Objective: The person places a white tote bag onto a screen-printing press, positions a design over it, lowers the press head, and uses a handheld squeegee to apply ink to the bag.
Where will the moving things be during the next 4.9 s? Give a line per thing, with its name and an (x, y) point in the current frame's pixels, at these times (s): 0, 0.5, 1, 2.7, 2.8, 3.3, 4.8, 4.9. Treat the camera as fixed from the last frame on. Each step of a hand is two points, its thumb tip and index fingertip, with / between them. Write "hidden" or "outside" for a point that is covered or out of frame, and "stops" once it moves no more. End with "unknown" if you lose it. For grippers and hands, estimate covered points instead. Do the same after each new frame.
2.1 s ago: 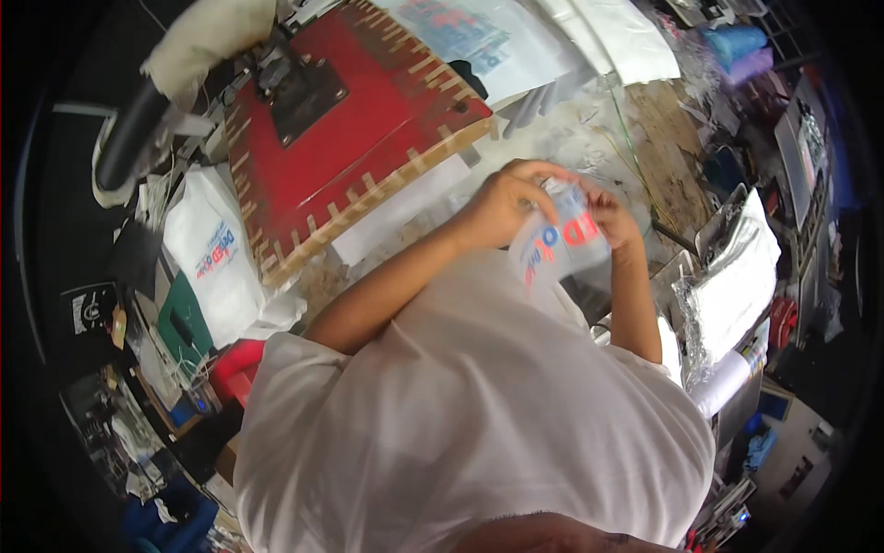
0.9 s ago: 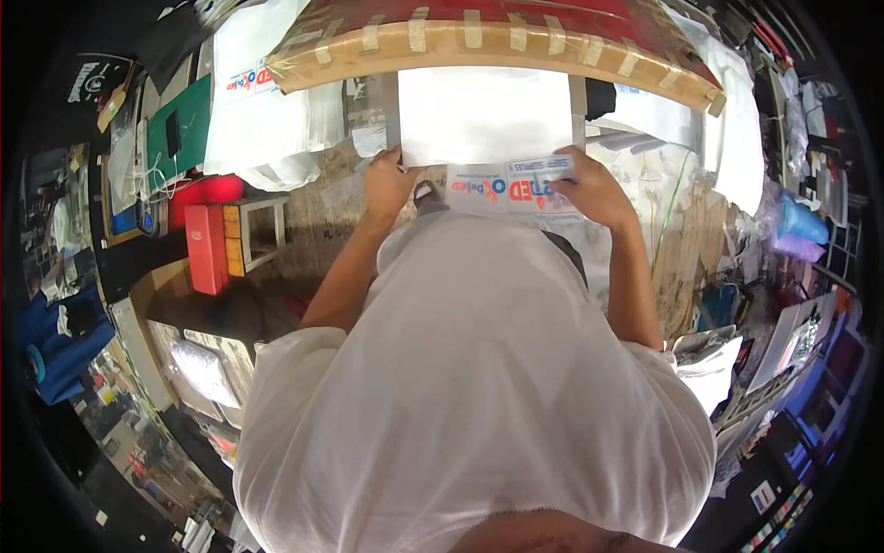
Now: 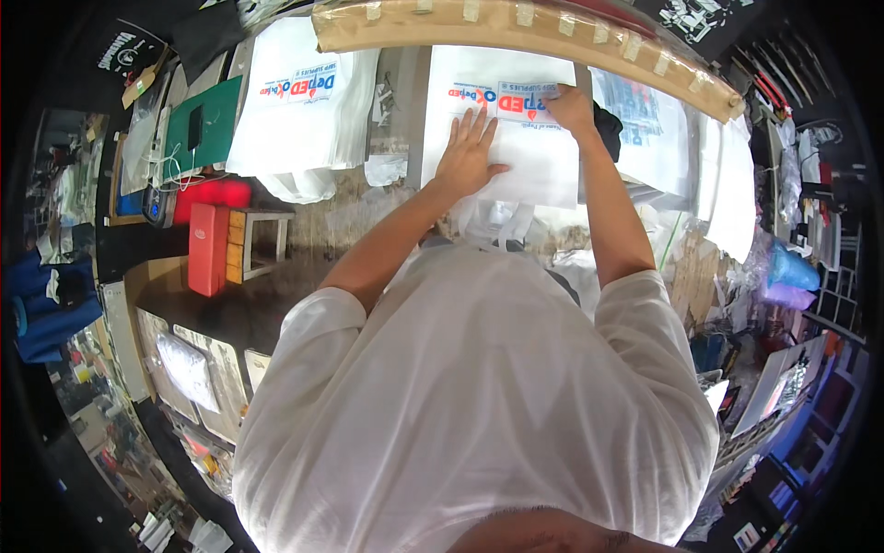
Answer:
red heat press head with lever handle: (532, 19) (532, 19) (532, 19) (523, 75) (518, 90) (501, 83) (502, 95) (502, 95)
right hand: (542, 99)/(555, 90) (528, 149)/(554, 122) (523, 149)/(555, 123) (584, 44)/(612, 34) (580, 69)/(606, 59) (522, 172)/(526, 142) (515, 138)/(519, 139) (514, 140)/(518, 138)

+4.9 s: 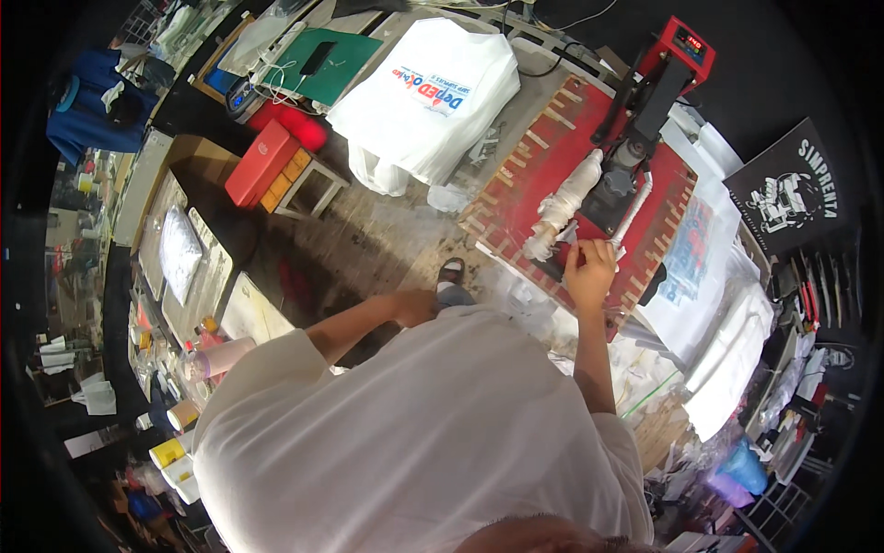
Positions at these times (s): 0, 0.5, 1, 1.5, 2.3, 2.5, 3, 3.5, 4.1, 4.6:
left hand: (431, 322)/(432, 315) (431, 326)/(438, 318) (430, 327)/(433, 321) (426, 326)/(431, 320) (424, 291)/(428, 290) (409, 266)/(421, 273) (405, 256)/(393, 261) (436, 270)/(423, 271) (612, 147)/(599, 142) (613, 161)/(596, 151)
right hand: (576, 245)/(580, 245) (574, 246)/(578, 250) (579, 245)/(581, 247) (578, 245)/(581, 247) (575, 246)/(579, 247) (575, 245)/(579, 247) (574, 248)/(578, 251) (552, 248)/(557, 255) (521, 253)/(545, 239) (516, 258)/(541, 250)

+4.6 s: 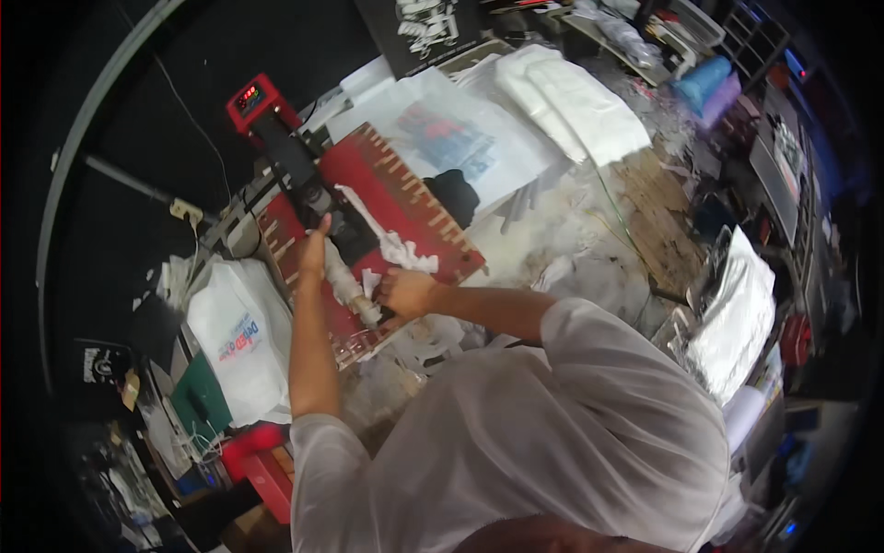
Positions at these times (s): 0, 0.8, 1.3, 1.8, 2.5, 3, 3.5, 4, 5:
red heat press head with lever handle: (362, 238) (348, 243) (288, 192) stops
black cloth pad: (453, 196) (453, 196) (453, 196) (467, 190) (435, 313) (397, 293) (369, 277) (341, 287) (391, 259)
left hand: (327, 212)/(323, 219) (331, 209)/(325, 225) (345, 392)/(367, 392) (440, 349)/(463, 342) (462, 323)/(469, 309) (374, 345)/(360, 345) (371, 340)/(366, 349) stops
right hand: (388, 327)/(390, 301) (385, 339)/(385, 301) (468, 184)/(470, 167) (476, 212)/(485, 186) (454, 332)/(434, 295) (366, 276)/(359, 257) (372, 280)/(362, 272) (348, 282)/(343, 277) (397, 251)/(383, 230)

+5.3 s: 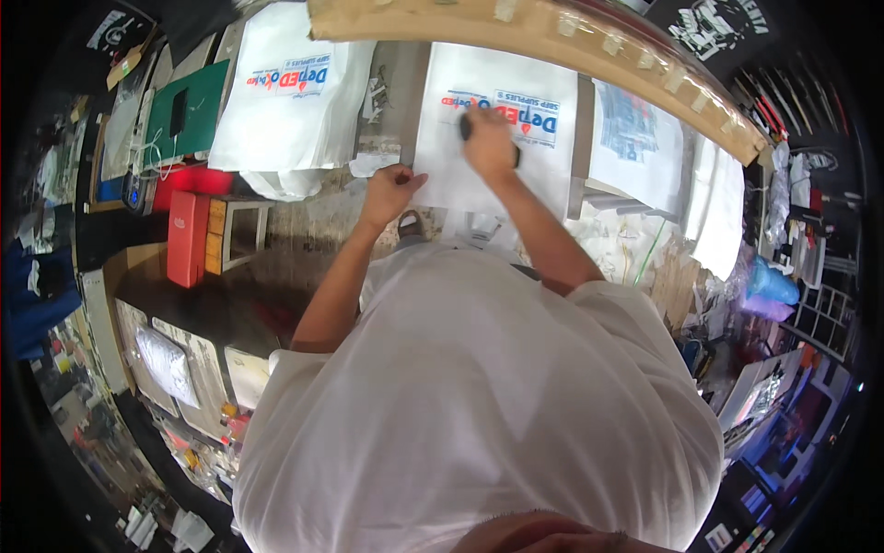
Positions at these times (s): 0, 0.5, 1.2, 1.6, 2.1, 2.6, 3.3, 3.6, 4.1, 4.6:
clear transfer film with red and blue logo: (504, 115) (504, 115) (504, 115) (504, 115) (504, 115) (502, 109) (556, 125) hidden hidden hidden
black cloth pad: (483, 137) (507, 137) (461, 91) (465, 96) (476, 112) (478, 109) (594, 131) (617, 219) (600, 187) (609, 163)
left hand: (422, 178)/(410, 185) (415, 178)/(409, 183) (419, 181)/(414, 181) (422, 180)/(416, 178) (445, 119)/(444, 112) (446, 129)/(446, 119) (445, 155)/(424, 134) (461, 173)/(453, 139) (487, 210)/(514, 173) (418, 181)/(409, 181)
right hand: (478, 131)/(474, 110) (506, 146)/(509, 116) (453, 86)/(451, 69) (455, 90)/(454, 73) (451, 126)/(458, 90) (454, 117)/(462, 85) (596, 108)/(610, 109) (643, 211)/(632, 207) (604, 190)/(612, 171) (542, 192)/(555, 179)

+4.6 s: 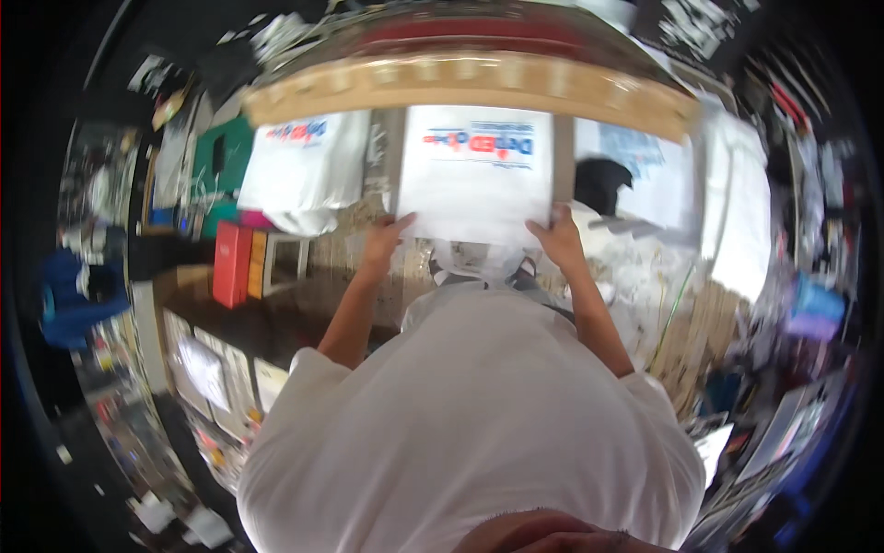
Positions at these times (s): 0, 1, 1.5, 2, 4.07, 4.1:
white tote bag: (475, 173) (258, 99) (298, 140) (309, 136) (301, 149) (301, 149)
left hand: (411, 218)/(408, 217) (201, 129)/(210, 125) (280, 185)/(285, 211) (255, 153)/(266, 161) (411, 262)/(408, 265) (412, 261)/(409, 264)
right hand: (529, 221)/(547, 206) (310, 129)/(316, 85) (345, 162)/(353, 144) (346, 105)/(388, 111) (686, 233)/(690, 224) (683, 233)/(689, 226)

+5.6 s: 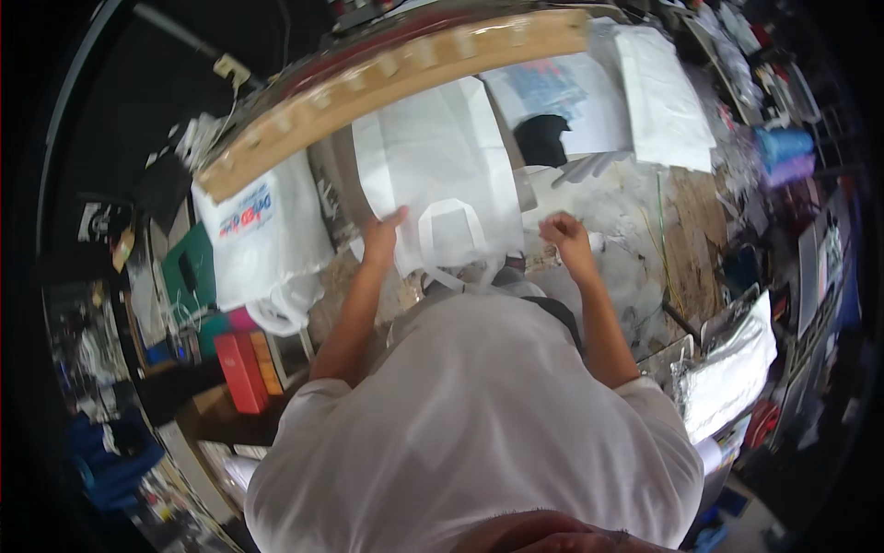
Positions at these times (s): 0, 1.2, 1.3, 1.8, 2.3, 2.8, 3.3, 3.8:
left hand: (408, 207)/(401, 202) (375, 179)/(365, 186) (371, 179)/(361, 185) (371, 169)/(362, 178) (369, 174)/(360, 180) (456, 150)/(441, 124) (469, 155)/(443, 116) (467, 156)/(439, 117)
right hand: (537, 230)/(537, 222) (475, 133)/(491, 126) (479, 126)/(492, 119) (471, 123)/(488, 115) (475, 124)/(490, 118) (470, 128)/(485, 121) (478, 129)/(485, 127) (469, 144)/(460, 122)

